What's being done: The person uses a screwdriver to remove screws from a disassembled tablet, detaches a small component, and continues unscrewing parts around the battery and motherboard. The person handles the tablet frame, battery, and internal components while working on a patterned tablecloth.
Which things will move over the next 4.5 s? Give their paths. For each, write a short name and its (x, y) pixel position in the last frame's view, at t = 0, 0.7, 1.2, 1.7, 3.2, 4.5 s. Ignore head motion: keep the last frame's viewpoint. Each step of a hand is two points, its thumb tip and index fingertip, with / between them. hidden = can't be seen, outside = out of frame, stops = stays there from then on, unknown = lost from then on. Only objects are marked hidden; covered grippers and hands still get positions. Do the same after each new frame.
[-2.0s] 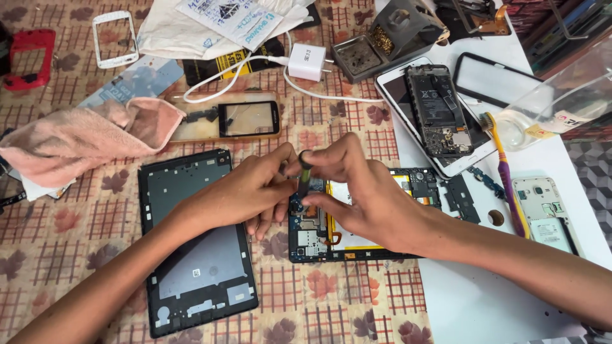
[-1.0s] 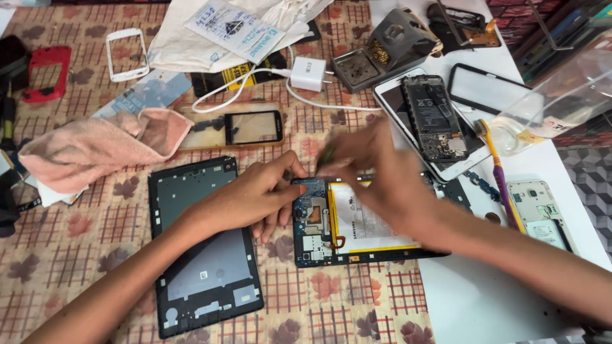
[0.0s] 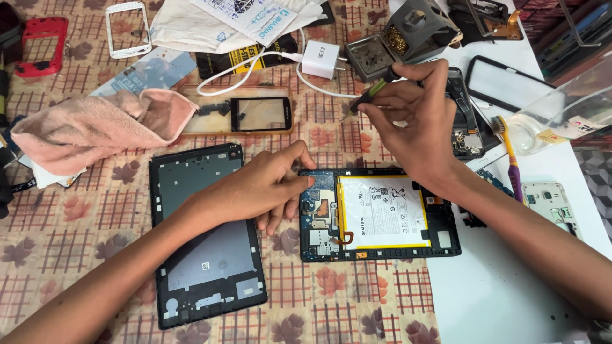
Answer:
green and black screwdriver: (371, 93) (374, 91) (372, 96) (377, 91) (359, 112) (374, 119)
tiny silver screw: hidden hidden hidden hidden (319, 169) (312, 156)
left hand: (309, 182)/(308, 176) (307, 181)/(309, 175) (306, 158)/(313, 151) (307, 163)/(311, 163) (321, 179)/(323, 166) (314, 167)/(323, 154)
right hand: (369, 101)/(402, 73) (371, 98)/(399, 57) (367, 113)/(404, 69) (374, 99)/(405, 63) (357, 128)/(385, 79) (369, 134)/(429, 95)

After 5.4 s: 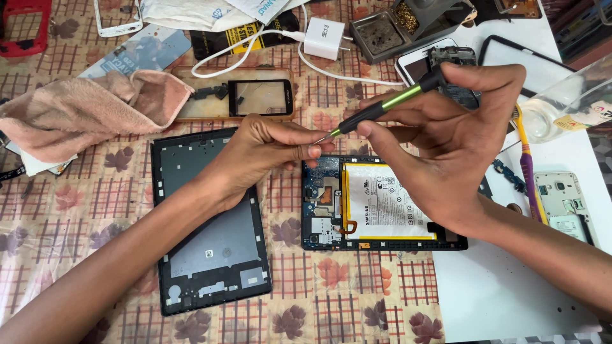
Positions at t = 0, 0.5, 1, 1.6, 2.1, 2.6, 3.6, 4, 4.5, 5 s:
green and black screwdriver: (384, 106) (379, 110) (384, 104) (380, 105) (382, 105) (376, 114) (362, 118) (347, 132) (344, 131) (350, 123)
left hand: (316, 153)/(325, 141) (318, 156)/(327, 144) (318, 167)/(328, 147) (319, 152)/(330, 145) (319, 156)/(331, 144) (318, 161)/(327, 152) (306, 149)/(320, 140) (307, 142)/(317, 136) (308, 141)/(318, 136) (304, 148)/(314, 140)
right hand: (373, 121)/(442, 73) (370, 128)/(436, 85) (378, 122)/(444, 83) (370, 119)/(438, 73) (373, 121)/(440, 72) (365, 134)/(427, 88) (356, 143)/(386, 86) (344, 151)/(374, 105) (341, 148)/(375, 105) (346, 139)/(383, 95)

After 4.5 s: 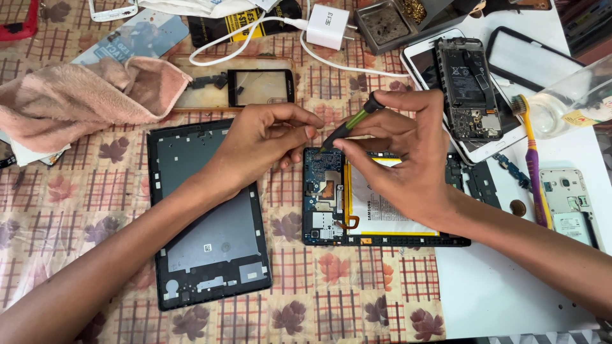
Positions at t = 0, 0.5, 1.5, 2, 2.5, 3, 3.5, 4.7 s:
green and black screwdriver: (349, 124) (355, 116) (360, 113) (355, 116) (354, 119) (354, 118) (358, 106) (366, 99)
left hand: (310, 134)/(320, 129) (306, 141)/(317, 133) (305, 154)/(317, 148) (296, 143)/(312, 139) (301, 148)/(312, 143) (301, 149)/(312, 142) (301, 146)/(310, 139) (296, 143)/(302, 140)
right hand: (345, 141)/(383, 97) (351, 132)/(392, 87) (356, 128)/(400, 85) (353, 133)/(392, 93) (350, 138)/(388, 98) (350, 131)/(393, 101) (359, 115)/(399, 81) (362, 110)/(405, 67)

